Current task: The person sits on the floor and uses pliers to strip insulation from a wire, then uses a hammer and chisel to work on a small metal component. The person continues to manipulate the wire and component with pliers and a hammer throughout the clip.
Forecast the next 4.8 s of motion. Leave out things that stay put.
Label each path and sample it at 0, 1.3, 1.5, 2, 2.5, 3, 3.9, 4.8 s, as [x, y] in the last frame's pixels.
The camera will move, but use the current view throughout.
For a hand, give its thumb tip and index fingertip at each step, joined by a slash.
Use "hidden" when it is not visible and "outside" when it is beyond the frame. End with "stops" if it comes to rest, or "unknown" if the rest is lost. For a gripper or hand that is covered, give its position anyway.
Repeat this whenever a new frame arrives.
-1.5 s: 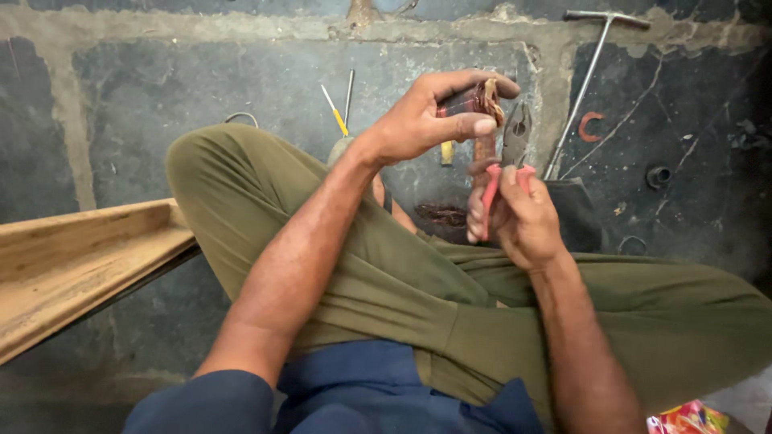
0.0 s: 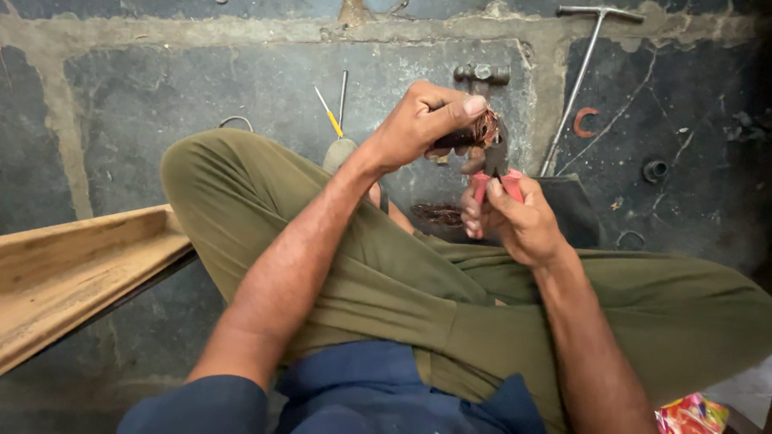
dark cylindrical copper-wound coil: [464, 131] [457, 105] [460, 106] [459, 117] [450, 133] [453, 153] [457, 130] [450, 144]
red-handled pliers: [496, 174] [502, 147] [504, 143] [500, 151] [484, 185] [483, 203] [506, 170] [480, 188]
left hand: [472, 106]/[476, 137] [458, 64]/[476, 98] [457, 67]/[475, 94] [469, 80]/[475, 117] [466, 86]/[477, 127] [477, 110]/[486, 154] [478, 93]/[473, 124] [461, 87]/[470, 138]
right hand: [494, 186]/[473, 185] [496, 162]/[508, 119] [514, 164]/[513, 115] [487, 161]/[502, 139] [476, 195]/[459, 191] [493, 213]/[462, 216] [496, 179]/[499, 137] [465, 203]/[453, 191]

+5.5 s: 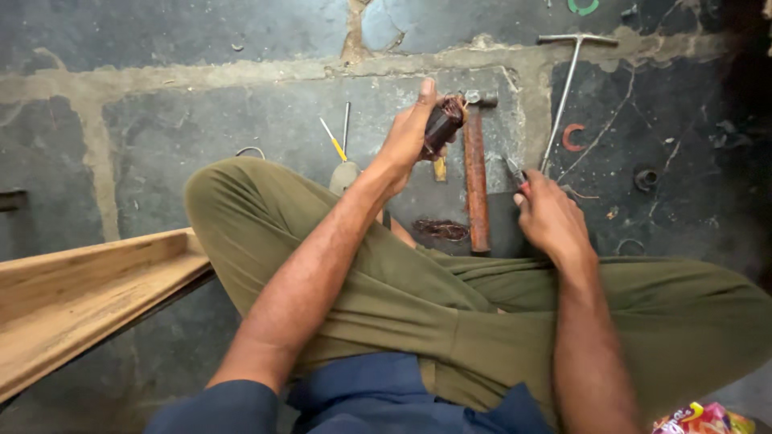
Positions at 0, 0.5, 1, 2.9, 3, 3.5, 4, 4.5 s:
dark cylindrical copper-wound coil: [442, 125] [496, 159] [542, 150] outside hidden hidden hidden hidden
bundle of dark copper wire: [440, 229] [440, 229] [440, 229] hidden hidden [412, 160] hidden hidden
left hand: [425, 86]/[457, 113] [463, 117]/[480, 134] [432, 150]/[426, 133] [449, 174]/[439, 156] [438, 178]/[430, 160] [434, 186]/[440, 167] [454, 168]/[471, 133] [429, 142]/[440, 84]
right hand: [519, 196]/[530, 170] [460, 179]/[515, 122] [536, 166]/[565, 122] outside outside [493, 289]/[558, 252] outside outside

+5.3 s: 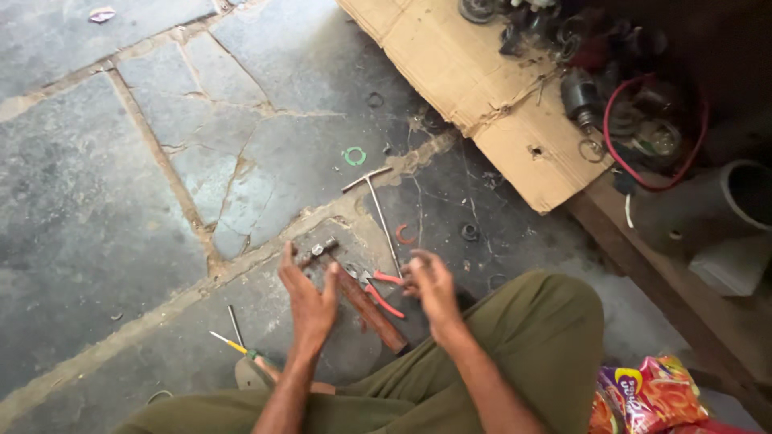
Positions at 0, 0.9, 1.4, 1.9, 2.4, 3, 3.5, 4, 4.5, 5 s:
red-handled pliers: [375, 287] [375, 287] [375, 287] [375, 287] [373, 287] [371, 286] [397, 266] [354, 289] [352, 288] [354, 347]
metal cylindrical housing: hidden hidden hidden [427, 102] [338, 303] [312, 286] [296, 280] [288, 280] [303, 285] [299, 287]
left hand: [333, 266]/[285, 244] [351, 285]/[297, 261] [356, 296]/[300, 271] [353, 286]/[293, 260] [351, 325]/[324, 267] [342, 290]/[314, 267] [315, 279]/[286, 266] [296, 280]/[279, 265] [307, 290]/[296, 267] [312, 281]/[298, 268]

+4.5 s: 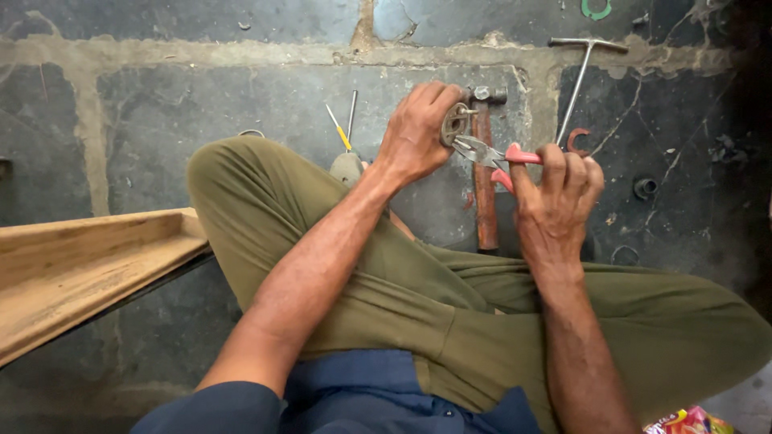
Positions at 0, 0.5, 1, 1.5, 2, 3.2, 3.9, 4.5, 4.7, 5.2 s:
red-handled pliers: [504, 163] [475, 223] [516, 206] [701, 171] [529, 172] [484, 198] [510, 193] [503, 181] [502, 178] [484, 213]
metal cylindrical housing: [450, 124] [455, 124] [423, 102] [427, 113] [455, 141] [480, 149] [456, 154] [459, 151] [458, 147] [467, 157]
left hand: [448, 131]/[460, 99] [469, 126]/[475, 101] [444, 116]/[418, 78] [441, 131]/[421, 93] [449, 156]/[473, 117] [497, 169]/[495, 128] [449, 161]/[469, 133] [445, 160]/[464, 133] [447, 158]/[467, 131] [460, 159]/[484, 135]
right hand: [504, 178]/[517, 154] [479, 227]/[460, 246] [511, 197]/[490, 204] [663, 181]/[644, 160] [527, 190]/[536, 166] [502, 208]/[486, 241] [497, 201]/[493, 193] [498, 201]/[508, 181] [502, 199]/[514, 180] [484, 213]/[473, 229]

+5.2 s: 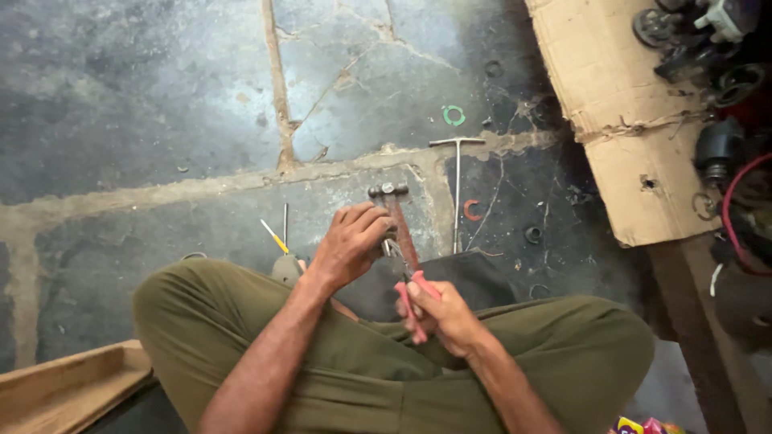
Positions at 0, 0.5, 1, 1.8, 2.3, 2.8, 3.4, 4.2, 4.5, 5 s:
red-handled pliers: [411, 286] [360, 291] [588, 188] [473, 236] stops
thin steel chisel: [286, 224] [286, 224] [286, 224] [286, 224] [294, 223] [295, 201] [386, 226] [369, 229] [363, 209] [373, 226]
metal cylindrical housing: [381, 242] [359, 214] [361, 222] [344, 238] stops
left hand: [379, 245]/[392, 223] [386, 217]/[367, 210] [382, 238]/[350, 211] [337, 227]/[321, 200] [288, 227]/[269, 209] [290, 184]/[291, 181] [379, 237]/[382, 226] [366, 244]/[361, 235] [364, 216]/[363, 213] [354, 217]/[368, 220]
right hand: [412, 285]/[407, 301] [377, 296]/[367, 324] [599, 203]/[573, 193] [395, 262]/[413, 238] [401, 260]/[415, 241] [404, 260]/[418, 240] [401, 244]/[410, 223] [397, 264]/[410, 233] [407, 248]/[419, 228] [411, 249]/[423, 226]

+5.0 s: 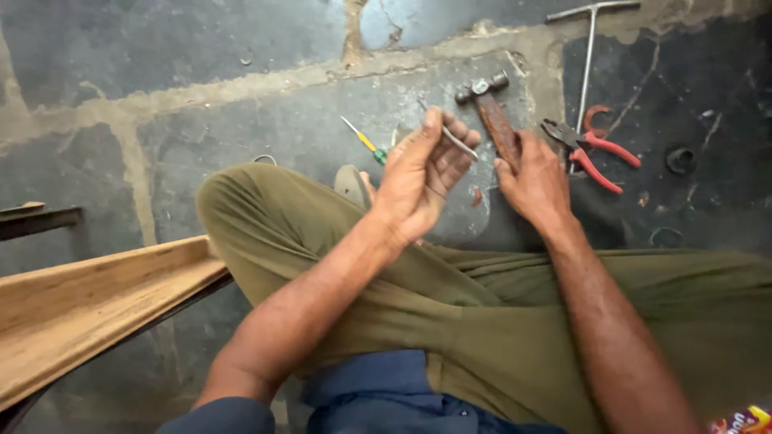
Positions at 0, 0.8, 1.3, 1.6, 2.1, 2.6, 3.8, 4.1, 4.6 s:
wooden-handled ball-peen hammer: [504, 140] [504, 141] [503, 142] [502, 141] [501, 144] [515, 136] [500, 141] [501, 134] [523, 135]
thin steel chisel: [450, 133] [458, 129] [461, 123] [459, 123] [461, 130] [436, 77] [425, 88] [423, 88] [429, 61]
left hand: [428, 119]/[446, 124] [443, 114]/[476, 108] [444, 110]/[475, 105] [438, 111]/[460, 111] [439, 116]/[457, 118] [443, 67]/[428, 74] [431, 81]/[405, 87] [431, 81]/[406, 88] [434, 53]/[438, 60]
right hand: [499, 162]/[519, 133] [497, 163]/[519, 135] [497, 163]/[518, 134] [496, 164]/[517, 135] [491, 168]/[514, 140] [509, 155]/[525, 132] [498, 165]/[513, 124] [498, 164]/[512, 121] [516, 156]/[536, 122]

